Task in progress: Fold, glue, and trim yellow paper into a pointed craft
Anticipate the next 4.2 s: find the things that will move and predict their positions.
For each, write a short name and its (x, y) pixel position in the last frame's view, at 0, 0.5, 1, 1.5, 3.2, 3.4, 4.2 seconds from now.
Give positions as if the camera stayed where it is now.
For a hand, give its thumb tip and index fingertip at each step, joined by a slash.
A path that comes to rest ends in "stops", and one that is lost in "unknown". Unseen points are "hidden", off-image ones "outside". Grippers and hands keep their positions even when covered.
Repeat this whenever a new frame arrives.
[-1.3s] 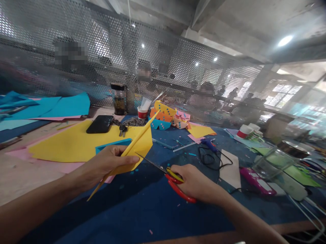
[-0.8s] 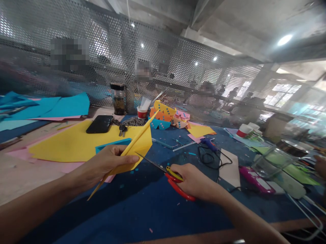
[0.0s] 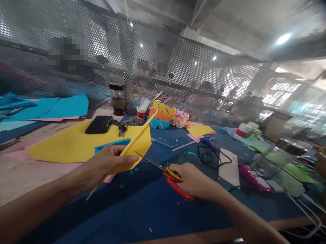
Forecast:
folded pointed yellow paper: (132, 148) (132, 148) (132, 149) (132, 149) hidden (135, 155) hidden
red and yellow scissors: (168, 174) (168, 173) (168, 173) (168, 173) (176, 136) stops
right hand: (169, 182)/(176, 183) (168, 183)/(177, 182) (167, 183)/(176, 182) (169, 182)/(174, 182) (170, 133)/(171, 129) (167, 134)/(166, 135) (168, 141)/(167, 145)

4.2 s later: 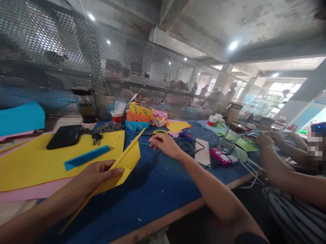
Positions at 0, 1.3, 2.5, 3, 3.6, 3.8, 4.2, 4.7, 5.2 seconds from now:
folded pointed yellow paper: hidden (125, 173) (127, 174) (127, 173) (126, 178) (129, 179) stops
right hand: (148, 141)/(148, 144) (134, 149)/(142, 157) (139, 143)/(147, 154) (140, 140)/(148, 155) (153, 132)/(152, 142) (159, 132)/(158, 137) (158, 136)/(158, 139) (154, 138)/(152, 141) (144, 147)/(144, 146)

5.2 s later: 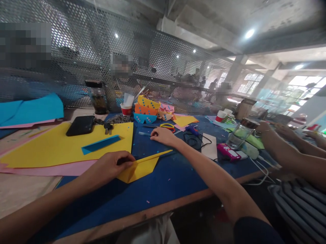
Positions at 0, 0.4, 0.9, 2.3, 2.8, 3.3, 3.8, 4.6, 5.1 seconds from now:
folded pointed yellow paper: (138, 168) (136, 168) (137, 170) (137, 170) (137, 170) (137, 170) (138, 169) (135, 150) (136, 153)
blue pen with clear cap: (149, 135) (150, 135) (141, 143) (146, 150) (148, 147) (148, 150) (154, 143) hidden hidden
left hand: (134, 161)/(134, 164) (133, 162)/(132, 165) (133, 147)/(129, 140) (140, 150)/(137, 152) (142, 148)/(140, 152) (142, 151)/(142, 153) (133, 162)/(130, 164) (137, 147)/(134, 148) (144, 153)/(139, 153)
right hand: (151, 139)/(151, 138) (154, 136)/(154, 137) (147, 147)/(150, 146) (150, 151)/(151, 155) (151, 149)/(149, 152) (147, 152)/(147, 155) (155, 144)/(153, 143) (145, 151)/(154, 147) (145, 150)/(150, 149)

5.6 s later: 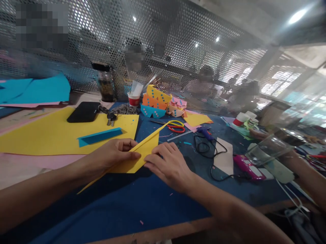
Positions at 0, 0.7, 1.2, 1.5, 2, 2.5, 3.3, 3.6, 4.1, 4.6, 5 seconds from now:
folded pointed yellow paper: (135, 155) (133, 158) (132, 167) (130, 175) (129, 174) (133, 168) (137, 166) stops
right hand: (144, 163)/(144, 160) (146, 160)/(146, 160) (144, 165)/(146, 165) (140, 174)/(143, 173) (142, 175)/(144, 178) (139, 173)/(143, 175) (143, 170)/(144, 176) (145, 169)/(145, 173) stops

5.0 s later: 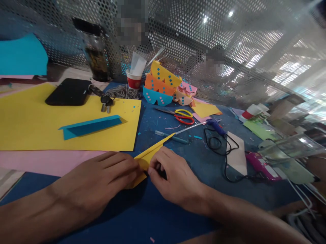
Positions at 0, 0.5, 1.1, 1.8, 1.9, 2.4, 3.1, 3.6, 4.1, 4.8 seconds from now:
right hand: (151, 168)/(154, 173) (153, 168)/(155, 173) (152, 169)/(154, 172) (148, 171)/(154, 172) (149, 169)/(155, 172) (151, 168)/(155, 171) (151, 168)/(156, 171) (152, 168)/(156, 171) (151, 168)/(155, 167) (152, 170)/(152, 165)

